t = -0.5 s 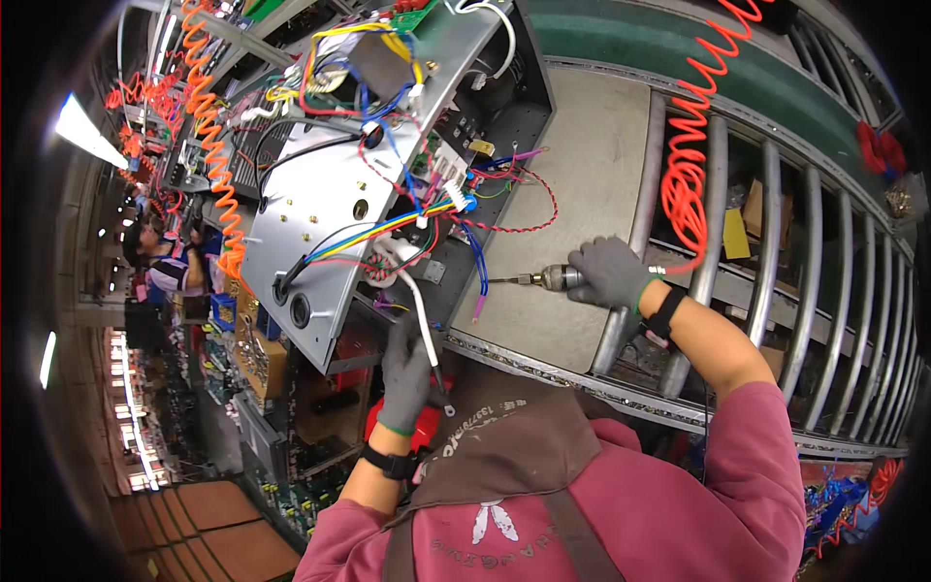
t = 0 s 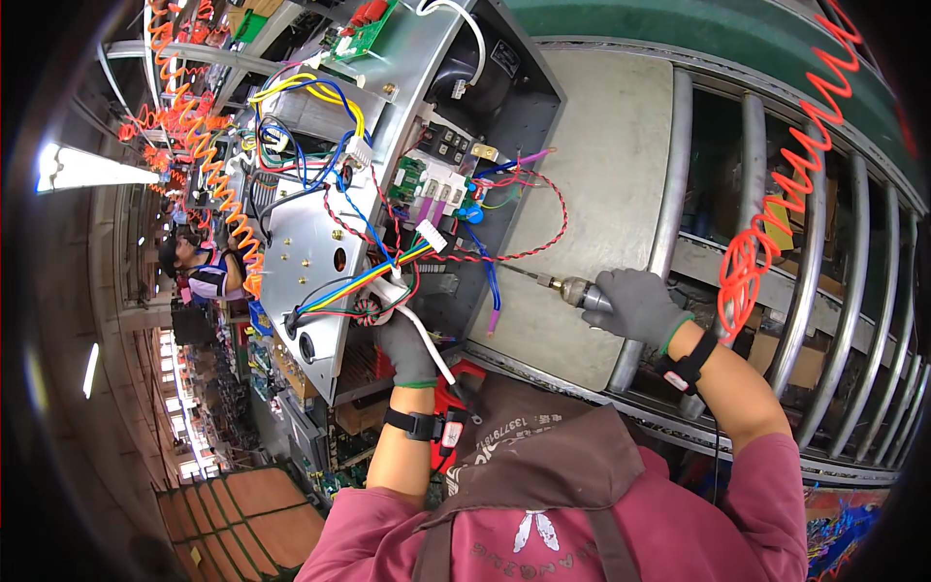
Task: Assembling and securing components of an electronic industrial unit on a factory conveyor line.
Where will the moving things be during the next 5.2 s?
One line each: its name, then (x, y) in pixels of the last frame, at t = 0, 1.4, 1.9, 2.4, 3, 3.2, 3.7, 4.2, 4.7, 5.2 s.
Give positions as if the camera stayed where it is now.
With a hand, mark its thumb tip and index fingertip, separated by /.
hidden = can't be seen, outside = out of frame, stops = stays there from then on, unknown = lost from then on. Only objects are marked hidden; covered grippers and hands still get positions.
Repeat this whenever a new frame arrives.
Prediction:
pneumatic screwdriver: (585, 294) (522, 290) (525, 291) (524, 291) (517, 298) (523, 309) (570, 346) (566, 301) (558, 280) (558, 280)
left hand: (390, 291)/(386, 276) (454, 264)/(437, 241) (470, 250)/(463, 233) (468, 256)/(466, 244) (475, 264)/(449, 240) (474, 294)/(445, 265) (471, 384)/(475, 360) (445, 387)/(448, 368) (433, 382)/(432, 361) (427, 405)/(428, 386)
right hand: (590, 320)/(607, 294) (523, 321)/(549, 291) (523, 320)/(549, 286) (519, 321)/(547, 291) (513, 326)/(540, 292) (517, 341)/(549, 305) (565, 371)/(592, 340) (569, 322)/(578, 290) (477, 325)/(468, 299) (443, 329)/(449, 311)

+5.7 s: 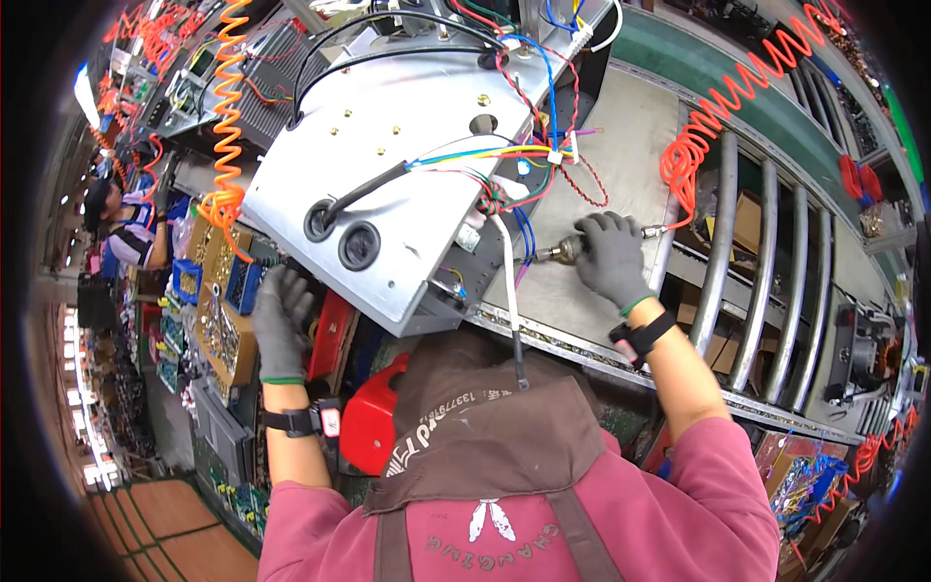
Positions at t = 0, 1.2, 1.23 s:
pneumatic screwdriver: (577, 249) (466, 330) (465, 333)
metal electronic unit with wires: (415, 153) (422, 117) (422, 120)
left hand: (268, 274)/(283, 267) (305, 139)/(330, 139) (300, 144)/(327, 143)
right hand: (583, 251)/(581, 226) (418, 336)/(465, 302) (426, 340)/(474, 305)

